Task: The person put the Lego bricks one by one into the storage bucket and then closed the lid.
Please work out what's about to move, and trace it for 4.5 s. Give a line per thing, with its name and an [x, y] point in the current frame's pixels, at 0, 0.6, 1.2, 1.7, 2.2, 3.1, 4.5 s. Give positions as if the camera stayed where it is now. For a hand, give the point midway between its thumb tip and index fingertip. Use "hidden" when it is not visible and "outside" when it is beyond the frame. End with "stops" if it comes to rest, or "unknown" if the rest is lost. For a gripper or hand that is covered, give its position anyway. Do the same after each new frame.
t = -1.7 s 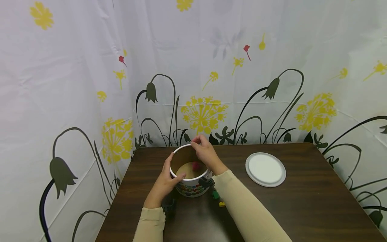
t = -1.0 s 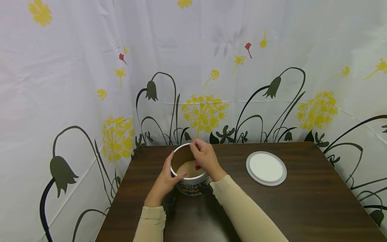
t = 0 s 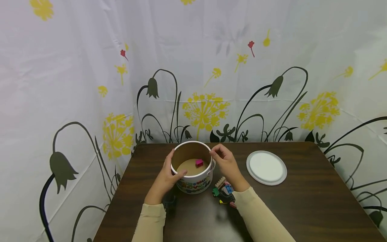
small pink Lego brick: [227, 184] [227, 184] [227, 184] [227, 184] [228, 183] [234, 176] [203, 134]
right hand: [203, 152] [223, 165] [227, 174] [221, 181] [221, 182] [224, 175] [195, 135]

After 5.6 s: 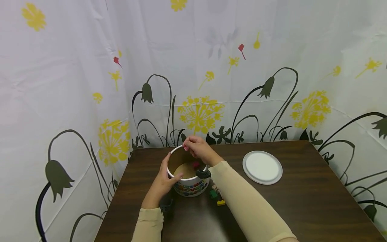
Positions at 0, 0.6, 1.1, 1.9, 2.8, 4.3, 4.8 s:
right hand: [177, 144] [177, 146] [179, 149] [192, 155] [217, 169] [216, 186] [219, 183]

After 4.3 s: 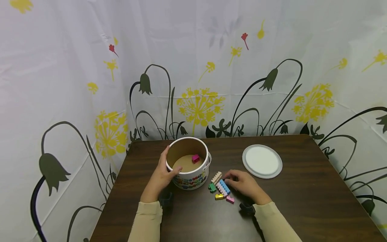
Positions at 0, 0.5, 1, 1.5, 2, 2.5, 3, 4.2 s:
blue Lego brick: [224, 186] [228, 183] [231, 177] [233, 173] [234, 163] [215, 147] [191, 137] [188, 146]
right hand: [216, 180] [218, 177] [221, 172] [224, 172] [227, 161] [212, 143] [186, 129] [178, 136]

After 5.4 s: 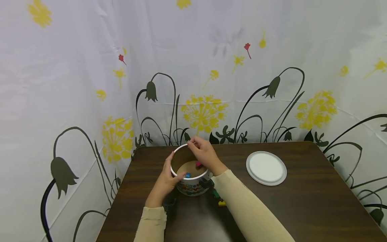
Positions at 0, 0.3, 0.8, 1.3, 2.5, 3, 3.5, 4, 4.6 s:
long beige Lego brick: [220, 184] [220, 184] [220, 184] [220, 184] [220, 184] [220, 183] [223, 180] [228, 175] [223, 166]
right hand: [180, 146] [182, 155] [210, 157] [221, 170] [215, 179] [215, 180] [218, 178] [223, 174] [220, 164]

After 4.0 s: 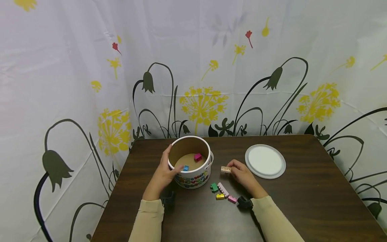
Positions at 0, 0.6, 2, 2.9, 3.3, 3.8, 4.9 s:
long beige Lego brick: [226, 169] [222, 160] [187, 150] [188, 161] stops
right hand: [221, 167] [218, 158] [183, 145] [180, 149] [184, 147] [199, 152] [215, 175]

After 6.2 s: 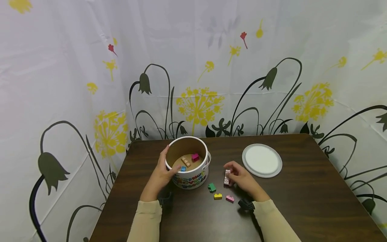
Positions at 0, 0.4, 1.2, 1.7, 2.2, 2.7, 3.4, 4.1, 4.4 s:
long pale pink Lego brick: [227, 177] [228, 167] [227, 161] [207, 138] [180, 147] [181, 147] [194, 164] stops
right hand: [217, 171] [222, 167] [223, 162] [203, 132] [173, 139] [173, 139] [174, 136] [180, 134] [188, 140]

